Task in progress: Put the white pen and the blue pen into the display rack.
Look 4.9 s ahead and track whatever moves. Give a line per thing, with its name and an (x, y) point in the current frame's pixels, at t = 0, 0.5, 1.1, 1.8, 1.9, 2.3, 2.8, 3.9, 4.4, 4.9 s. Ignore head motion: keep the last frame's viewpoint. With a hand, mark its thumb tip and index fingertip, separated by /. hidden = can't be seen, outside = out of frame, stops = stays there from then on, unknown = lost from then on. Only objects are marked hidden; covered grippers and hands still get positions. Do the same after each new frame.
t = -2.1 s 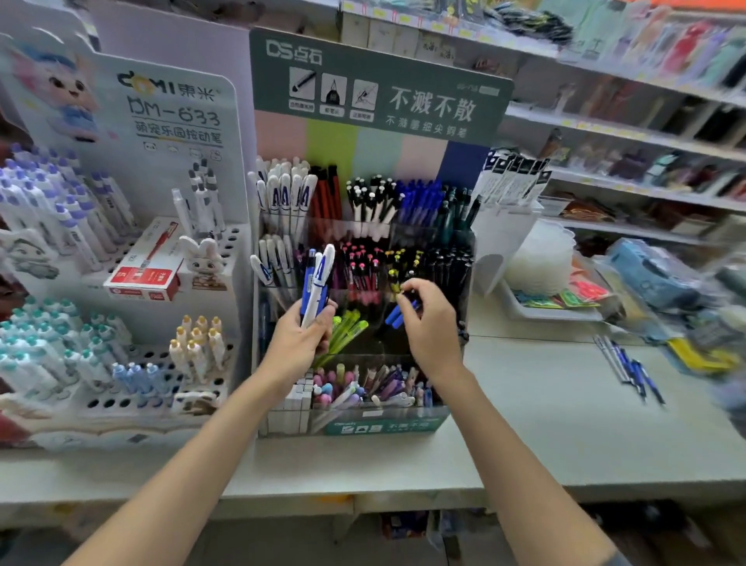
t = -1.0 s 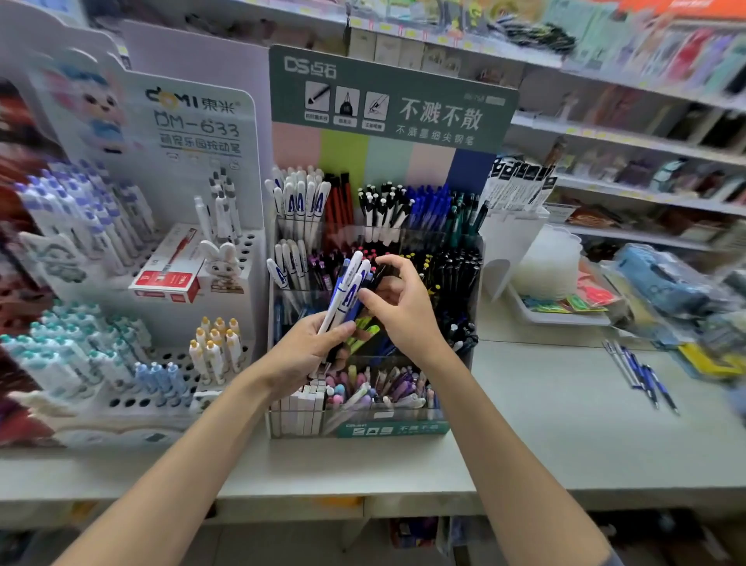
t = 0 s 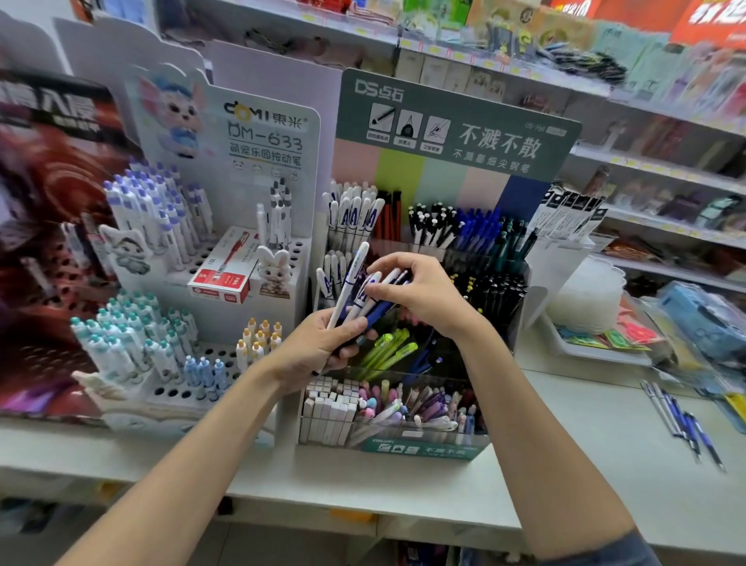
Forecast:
bunch of white pens with blue clips: (359, 292) (337, 281) (338, 276) (355, 253) (344, 269) (339, 276) stops
pair of blue pens: (375, 313) (352, 311) (350, 304) (283, 257) (283, 258) (291, 259) (381, 275) (447, 336) (422, 368) (422, 368)
black pen: hidden hidden hidden (292, 247) (292, 248) (297, 251) (383, 268) (382, 293) (407, 311) (554, 267)
left hand: (366, 321)/(373, 324) (339, 321)/(344, 322) (346, 309)/(348, 308) (284, 282)/(292, 292) (282, 283)/(292, 289) (290, 284)/(304, 282) (374, 285)/(383, 296) (382, 315)/(388, 304) (406, 328)/(412, 315) (417, 307)/(428, 305)
right hand: (365, 288)/(369, 275) (348, 259)/(342, 237) (327, 260)/(339, 237) (356, 229)/(362, 210) (341, 253)/(345, 234) (347, 258)/(356, 230) (401, 254)/(396, 220) (445, 322)/(447, 318) (427, 304)/(439, 266) (563, 259)/(590, 235)

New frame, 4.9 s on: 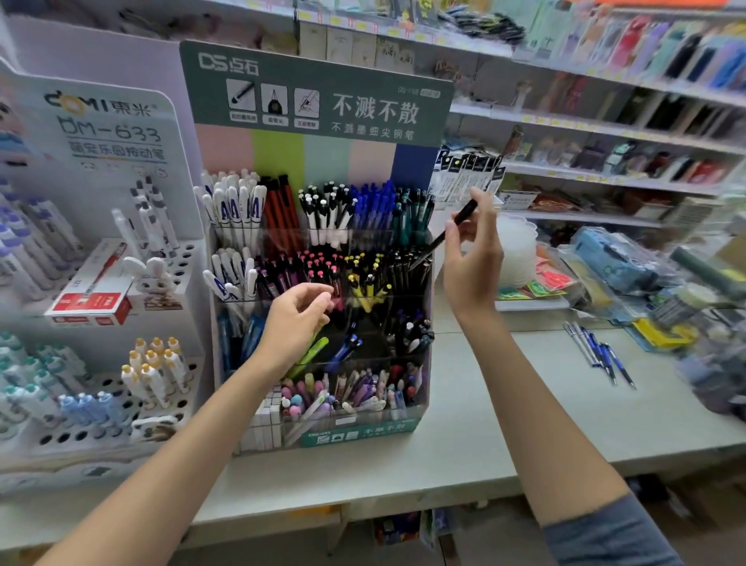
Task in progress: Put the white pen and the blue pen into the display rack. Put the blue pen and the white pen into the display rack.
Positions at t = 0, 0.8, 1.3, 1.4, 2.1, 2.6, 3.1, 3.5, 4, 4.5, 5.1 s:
pair of white pens with blue clips: (580, 343) (580, 343) (580, 343) (580, 343) (571, 337) (580, 344) (587, 317) (506, 329) (339, 316) (264, 300) (285, 303)
blue pens with dark barrels: (617, 364) (617, 364) (617, 364) (617, 364) (616, 362) (598, 348) (633, 318) (576, 337) (420, 330) (378, 295) (327, 358)
pair of blue pens: (599, 354) (599, 354) (599, 354) (599, 354) (593, 343) (587, 349) (608, 327) (526, 354) (361, 353) (273, 325) (280, 324)
left hand: (322, 294)/(332, 290) (424, 306)/(433, 306) (585, 361)/(586, 362) (595, 358)/(595, 356) (615, 360)/(570, 337) (593, 361)/(587, 359) (627, 338)/(619, 330) (544, 364)/(544, 366) (375, 352)/(378, 344) (278, 331)/(294, 330) (284, 336)/(298, 336)
right hand: (452, 223)/(472, 195) (493, 316)/(495, 294) (658, 394)/(648, 377) (665, 392)/(657, 377) (651, 384)/(639, 370) (646, 376)/(631, 362) (622, 327)/(600, 332) (539, 352)/(528, 302) (380, 331)/(375, 291) (372, 278)/(372, 259) (337, 335)/(340, 310)

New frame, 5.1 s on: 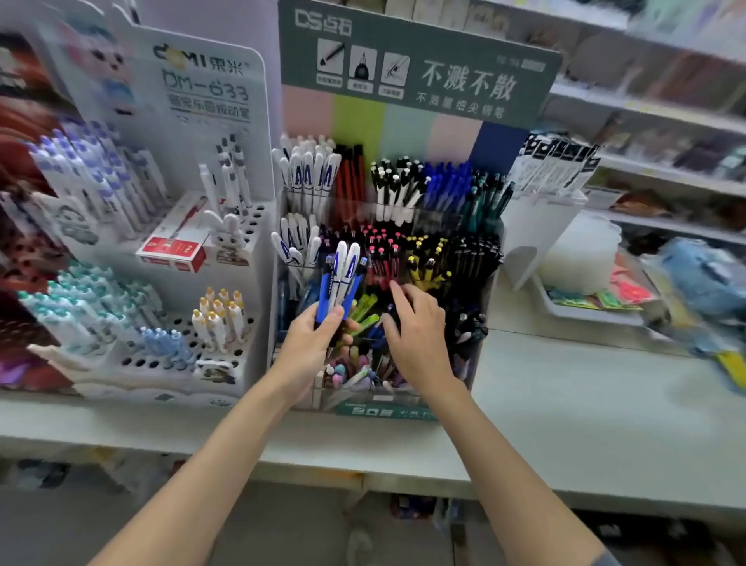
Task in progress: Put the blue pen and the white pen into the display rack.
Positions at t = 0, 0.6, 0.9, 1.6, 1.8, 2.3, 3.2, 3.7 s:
pair of white pens with blue clips: (343, 274) (377, 266) (358, 263) (338, 267) (341, 268) (305, 224) (299, 242) (298, 240)
pair of blue pens: (337, 294) (366, 289) (382, 297) (388, 320) hidden hidden hidden hidden
left hand: (339, 306)/(352, 309) (367, 298)/(375, 307) (358, 290)/(375, 306) (336, 297)/(351, 305) (338, 299)/(353, 306) (306, 262)/(323, 274) (293, 264)/(277, 248) (291, 239)/(287, 227)
right hand: (388, 313)/(395, 289) (390, 266)/(384, 232) (382, 278)/(385, 272) (390, 306)/(393, 294) (387, 321)/(388, 301) (303, 224)/(308, 171) (318, 242)/(314, 210) (306, 229)/(307, 221)

